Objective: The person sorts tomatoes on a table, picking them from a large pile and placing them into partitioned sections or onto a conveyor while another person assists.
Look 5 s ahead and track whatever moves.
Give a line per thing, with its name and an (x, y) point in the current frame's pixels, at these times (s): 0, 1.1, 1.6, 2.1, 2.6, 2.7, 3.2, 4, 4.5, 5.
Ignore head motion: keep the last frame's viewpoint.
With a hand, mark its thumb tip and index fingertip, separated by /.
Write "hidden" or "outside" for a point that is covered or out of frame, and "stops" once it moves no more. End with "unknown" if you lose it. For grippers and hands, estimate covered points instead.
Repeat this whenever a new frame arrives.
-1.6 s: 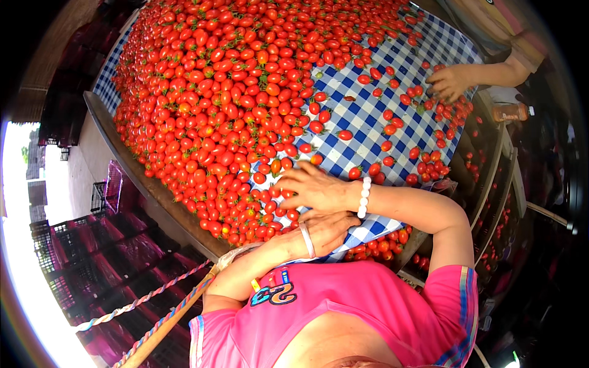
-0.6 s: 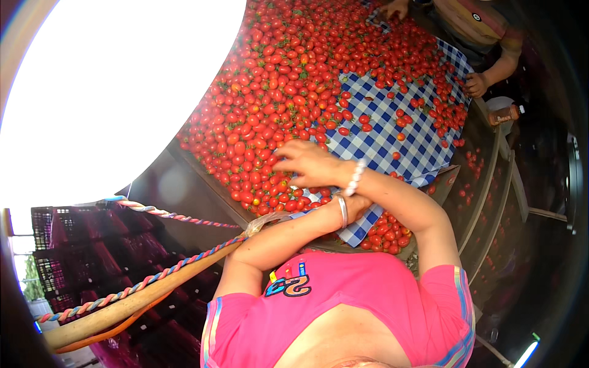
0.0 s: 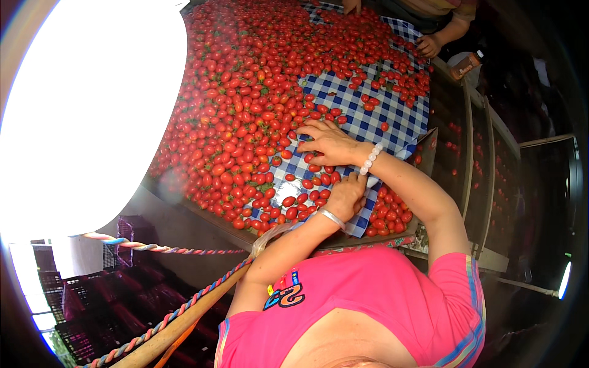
handful of cherry tomatoes: hidden hidden hidden hidden hidden hidden (282, 159) (297, 167) (304, 168) (304, 169)
left hand: (362, 198)/(362, 177) (363, 206)/(359, 176) (365, 205)/(360, 178) (292, 147)/(292, 144) (276, 151)/(287, 148) (273, 151)/(285, 146) (277, 147)/(281, 144) (296, 162)/(296, 151) (302, 160)/(303, 152) (304, 161)/(305, 153)
right hand: (314, 169)/(299, 159) (298, 136)/(289, 126) (346, 95)/(342, 90) (280, 116)/(278, 115) (227, 151)/(224, 150) (239, 148)/(236, 147) (341, 113)/(338, 103) (276, 144)/(270, 132) (328, 86)/(327, 74) (383, 89)/(384, 76)

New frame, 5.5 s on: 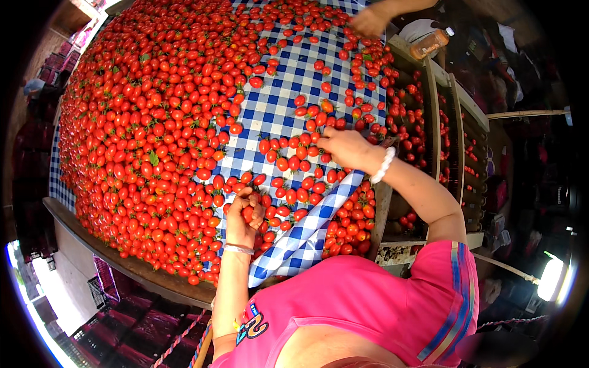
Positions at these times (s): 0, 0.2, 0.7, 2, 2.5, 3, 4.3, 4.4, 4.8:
handful of cherry tomatoes: (248, 213) (264, 217) (258, 214) (262, 214) (256, 212) (242, 200) (231, 212) (231, 212) (238, 209)
left hand: (246, 200)/(249, 189) (255, 192)/(268, 187) (252, 194)/(262, 193) (255, 194)/(264, 194) (248, 192)/(257, 190) (222, 195)/(237, 187) (216, 200)/(229, 196) (216, 201)/(229, 197) (224, 195)/(238, 193)
right hand: (333, 152)/(324, 147) (303, 171)/(291, 160) (351, 136)/(341, 127) (213, 127)/(202, 123) (219, 143)/(213, 136) (205, 124)/(199, 115) (232, 95)/(229, 81) (239, 85)/(237, 72) (326, 49)/(326, 38)

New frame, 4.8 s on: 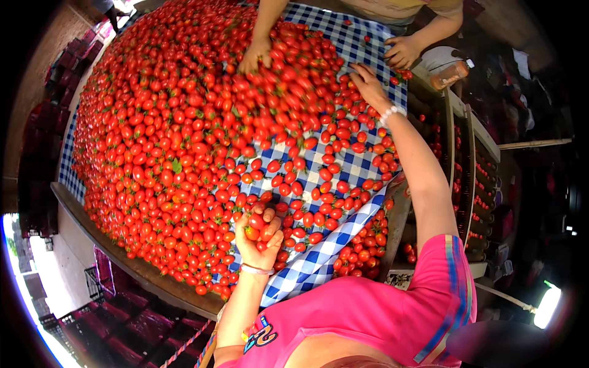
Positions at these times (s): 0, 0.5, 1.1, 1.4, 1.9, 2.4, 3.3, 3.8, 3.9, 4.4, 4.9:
left hand: (243, 213)/(257, 213) (247, 213)/(259, 212) (244, 215)/(258, 214) (246, 216)/(260, 214) (248, 215)/(261, 214) (248, 216)/(261, 214) (324, 257)/(329, 226) (325, 256)/(332, 230) (324, 257)/(330, 230) (323, 251)/(322, 227) (271, 225)/(251, 203)
right hand: (351, 75)/(351, 64) (342, 70)/(358, 53) (305, 73)/(301, 65) (313, 54)/(311, 50) (311, 81)/(309, 78) (254, 107)/(252, 93) (353, 168)/(344, 152) (348, 151)/(337, 128) (354, 148)/(343, 130) (331, 136)/(321, 119) (405, 124)/(405, 118)

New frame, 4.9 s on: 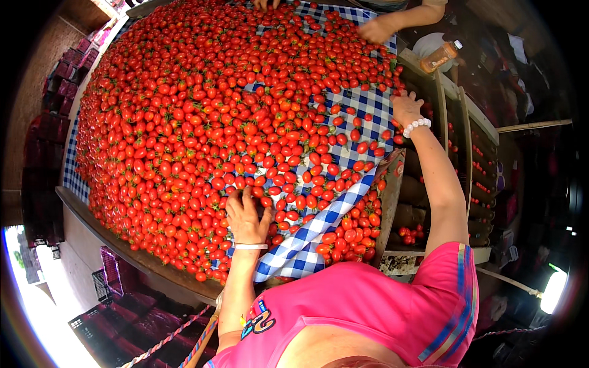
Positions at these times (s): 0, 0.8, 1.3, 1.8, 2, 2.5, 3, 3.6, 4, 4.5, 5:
left hand: (267, 209)/(247, 188) (295, 226)/(289, 203) (287, 208)/(283, 195) (287, 208)/(285, 196) (286, 208)/(285, 197) (290, 209)/(286, 198) (319, 241)/(318, 213) (319, 243)/(316, 214) (319, 243)/(315, 215) (320, 243)/(315, 215) (315, 228)/(311, 213)
right hand: (397, 108)/(397, 102) (375, 114)/(367, 104) (300, 121)/(298, 98) (292, 130)/(284, 114) (283, 124)/(276, 112) (264, 138)/(262, 134) (324, 194)/(311, 182) (372, 105)/(368, 95) (297, 101)/(292, 82) (380, 90)/(378, 80) (258, 155)/(252, 146)

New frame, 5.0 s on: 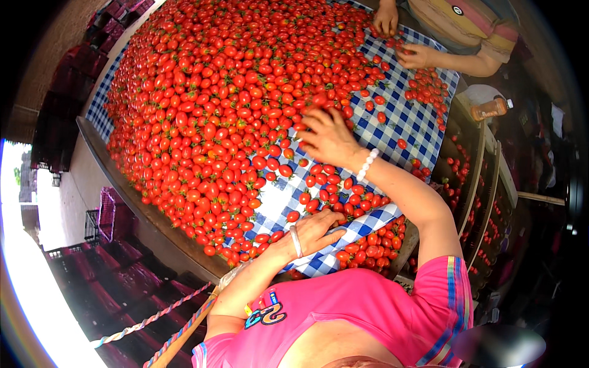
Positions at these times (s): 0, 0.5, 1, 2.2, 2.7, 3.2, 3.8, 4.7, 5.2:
small handful of cherry tomatoes: hidden hidden hidden hidden hidden hidden hidden (306, 208) (294, 199)
left hand: (343, 234)/(342, 219) (343, 233)/(345, 219) (335, 224)/(337, 211) (336, 218)/(341, 209) (338, 215)/(339, 201) (346, 228)/(350, 219) (349, 238)/(349, 225) (309, 189)/(314, 187) (289, 182)/(288, 174)
right hand: (307, 147)/(303, 136) (382, 100)/(383, 85) (367, 95)/(370, 83) (222, 225)/(213, 214) (326, 192)/(317, 155) (412, 173)/(417, 147) (333, 182)/(328, 173) (408, 178)/(402, 167) (326, 147)/(319, 136)

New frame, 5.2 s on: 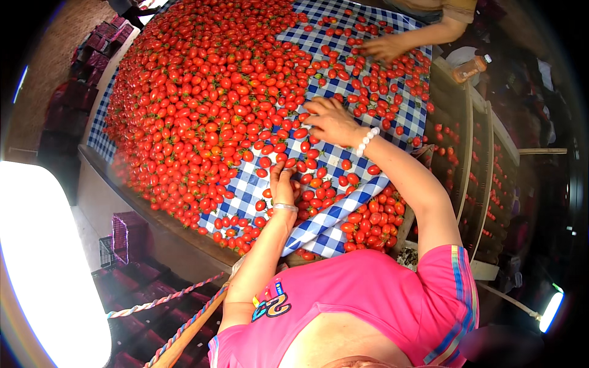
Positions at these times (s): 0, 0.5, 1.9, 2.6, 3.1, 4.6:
small handful of cherry tomatoes: (294, 184) (291, 186) (289, 184) (301, 186) (318, 185) (352, 225)
left hand: (286, 167)/(284, 161) (282, 169)/(272, 162) (284, 170)/(280, 163) (296, 173)/(297, 167) (320, 176)/(316, 161) (358, 231)/(366, 221)
right hand: (315, 130)/(307, 120) (269, 116)/(261, 94) (350, 188)/(337, 177) (349, 97)/(346, 80) (299, 101)/(292, 90) (386, 161)/(377, 156)

